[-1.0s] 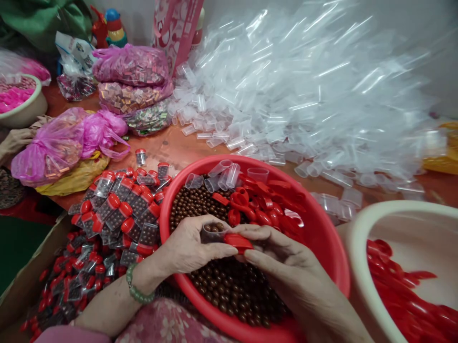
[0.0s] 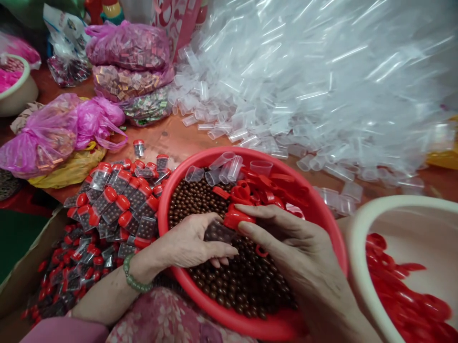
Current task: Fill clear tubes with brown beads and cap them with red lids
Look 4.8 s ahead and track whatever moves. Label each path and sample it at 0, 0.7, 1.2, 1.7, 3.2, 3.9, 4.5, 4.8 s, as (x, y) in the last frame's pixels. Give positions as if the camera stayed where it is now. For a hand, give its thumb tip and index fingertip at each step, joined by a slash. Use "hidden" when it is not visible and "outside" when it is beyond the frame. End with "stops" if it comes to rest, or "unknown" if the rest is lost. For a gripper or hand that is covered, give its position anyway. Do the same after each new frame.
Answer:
clear plastic tube: (218, 232) (219, 230) (220, 234) (220, 231) (231, 233) (223, 228) (225, 230) (224, 234)
red plastic lid: (238, 219) (252, 226) (241, 231) (250, 224) (278, 230) (266, 221) (261, 220) (260, 223)
left hand: (256, 257)/(234, 241) (243, 245)/(229, 239) (236, 251)/(229, 246) (233, 247)/(228, 241) (245, 242)/(253, 237) (236, 240)/(243, 233) (238, 242)/(249, 238) (238, 244)/(249, 236)
right hand: (236, 223)/(234, 211) (249, 228)/(247, 217) (243, 241)/(236, 229) (247, 229)/(242, 217) (278, 235)/(283, 220) (265, 227)/(272, 212) (260, 228)/(266, 211) (258, 229)/(267, 212)

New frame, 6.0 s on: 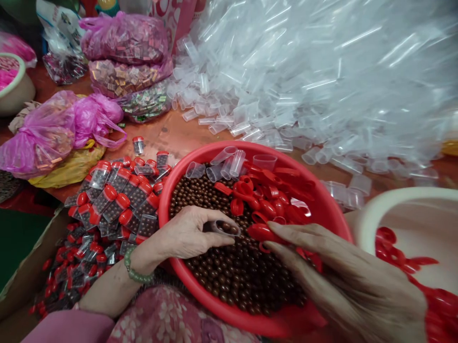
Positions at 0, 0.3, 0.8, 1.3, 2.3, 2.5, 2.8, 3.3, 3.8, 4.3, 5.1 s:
clear plastic tube: (223, 229) (217, 229) (221, 229) (223, 227) (215, 225) (217, 229) (224, 231) (222, 228) (226, 236) (225, 234) (231, 234)
red plastic lid: (264, 232) (237, 229) (256, 232) (264, 224) (222, 204) (227, 209) (234, 212) (229, 211) (233, 219) (232, 214) (235, 216)
left hand: (236, 243)/(244, 234) (235, 245)/(239, 244) (234, 244)/(245, 236) (234, 244)/(244, 237) (227, 215)/(232, 223) (224, 207)/(234, 234) (226, 197)/(246, 232) (222, 200)/(236, 215) (226, 205)/(241, 225) (217, 188)/(250, 230) (254, 243)/(250, 246)
right hand: (273, 248)/(265, 236) (249, 243)/(234, 229) (272, 248)/(256, 228) (270, 232)/(270, 216) (198, 234)/(221, 194) (200, 232)/(221, 200) (208, 231)/(230, 204) (216, 233)/(225, 203) (217, 240)/(226, 211) (215, 238)/(225, 202) (221, 251)/(232, 206)

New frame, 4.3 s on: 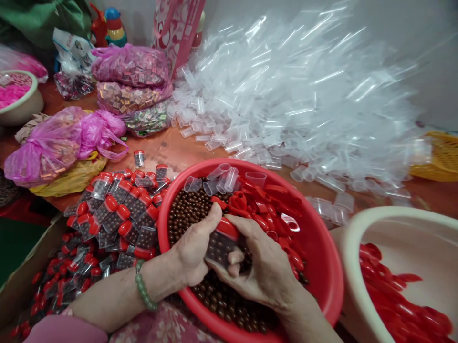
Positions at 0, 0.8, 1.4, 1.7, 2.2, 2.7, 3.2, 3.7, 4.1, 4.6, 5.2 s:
clear plastic tube: (221, 247) (227, 247) (219, 253) (218, 255) (214, 253) (220, 261) (181, 238) hidden hidden hidden hidden
red plastic lid: (228, 228) (230, 229) (224, 245) (222, 247) (221, 236) (218, 243) (185, 227) hidden hidden hidden hidden
left hand: (214, 202)/(245, 243) (247, 256)/(244, 258) (234, 262)/(242, 253) (234, 268)/(245, 257) (225, 222)/(239, 254) (212, 235)/(226, 248) (174, 220)/(189, 218) (192, 212)/(199, 205) (213, 203)/(215, 202) (214, 190)/(213, 190) (213, 242)/(228, 234)
right hand: (212, 251)/(222, 216) (218, 263)/(228, 220) (225, 249)/(219, 246) (224, 252)/(217, 244) (204, 257)/(215, 220) (213, 260)/(213, 228) (222, 254)/(219, 222) (236, 232)/(241, 227) (237, 225)/(233, 229) (264, 231)/(257, 218) (229, 241)/(222, 231)

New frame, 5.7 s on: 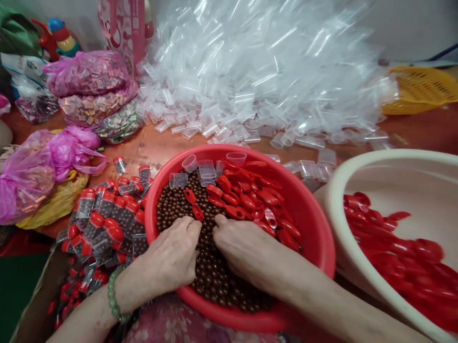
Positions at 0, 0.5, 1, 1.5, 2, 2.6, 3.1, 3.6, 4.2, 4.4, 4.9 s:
clear plastic tube: (207, 231) (201, 236) (198, 238) (189, 230) (186, 224) (190, 221) (197, 220) (194, 220) (202, 237) (210, 238) (208, 245)
red plastic lid: (193, 204) (193, 204) (193, 204) (187, 189) (203, 200) (213, 226) (219, 228) (228, 228) (257, 225) (248, 230) (213, 238)
left hand: (193, 249)/(204, 237) (204, 257)/(196, 210) (212, 247)/(215, 230) (205, 240)/(208, 232) (202, 226)/(200, 221) (222, 228)/(206, 219) (229, 234)/(212, 222) (211, 225)/(211, 224) (224, 248)/(223, 240) (232, 252)/(226, 240) (250, 263)/(248, 247)
right hand: (231, 241)/(221, 246) (206, 247)/(195, 236) (214, 242)/(199, 241) (183, 197)/(187, 186) (206, 207)/(197, 198) (223, 237)/(213, 219) (230, 236)/(223, 226) (234, 231)/(222, 222) (257, 227)/(249, 206) (248, 230)/(239, 214) (226, 241)/(215, 233)

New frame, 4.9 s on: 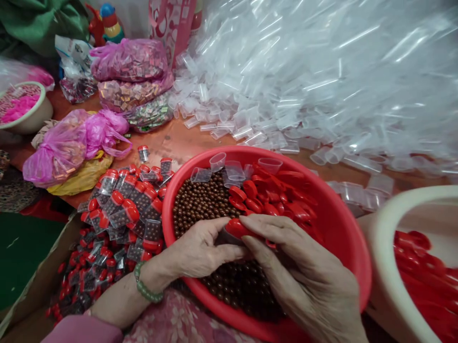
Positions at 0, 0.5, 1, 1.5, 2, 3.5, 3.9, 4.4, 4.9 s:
red plastic lid: (238, 229) (230, 222) (230, 223) hidden hidden hidden hidden hidden hidden
clear plastic tube: (201, 175) (201, 175) (201, 175) (201, 175) (201, 175) hidden hidden (248, 230) (255, 223)
red plastic lid: hidden hidden hidden hidden hidden (269, 250) (250, 259) (304, 246) (315, 272)
left hand: (274, 260)/(270, 247) (263, 250)/(245, 247) (228, 204)/(245, 253) (202, 232)/(216, 240) (191, 186)/(190, 178) (199, 205)/(195, 215) (218, 224)/(214, 233) (251, 242)/(257, 240) (266, 240)/(269, 234)
right hand: (247, 238)/(238, 227) (221, 246)/(230, 212) (223, 246)/(227, 214) (218, 257)/(203, 239) (237, 193)/(232, 192) (277, 251)/(275, 251) (269, 258)/(252, 248) (290, 244)/(287, 233) (321, 268)/(305, 249)

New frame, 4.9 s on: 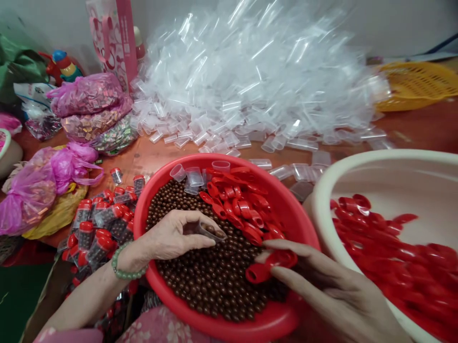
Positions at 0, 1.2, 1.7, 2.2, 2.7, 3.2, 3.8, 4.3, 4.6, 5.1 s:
clear plastic tube: (210, 232) (194, 223) (191, 232) (190, 239) (184, 238) (182, 238) (176, 248) (183, 258) (191, 265) (186, 267)
red plastic lid: (269, 266) (208, 246) (232, 234) (211, 240) (194, 227) (193, 230) (187, 236) (192, 239) (198, 247) (196, 250)
left hand: (219, 247)/(223, 239) (213, 228)/(208, 229) (197, 237)/(200, 240) (194, 248)/(203, 244) (196, 249)/(203, 245) (193, 248)/(196, 247) (197, 243)/(197, 252) (190, 218)/(203, 243) (197, 232)/(207, 247) (194, 225)/(211, 257)
right hand: (270, 262)/(260, 244) (225, 260)/(205, 234) (231, 239)/(233, 225) (217, 245)/(206, 234) (198, 232)/(191, 217) (191, 239)/(187, 223) (181, 256)/(179, 222) (180, 261)/(180, 224) (187, 264)/(181, 232) (190, 264)/(179, 237)

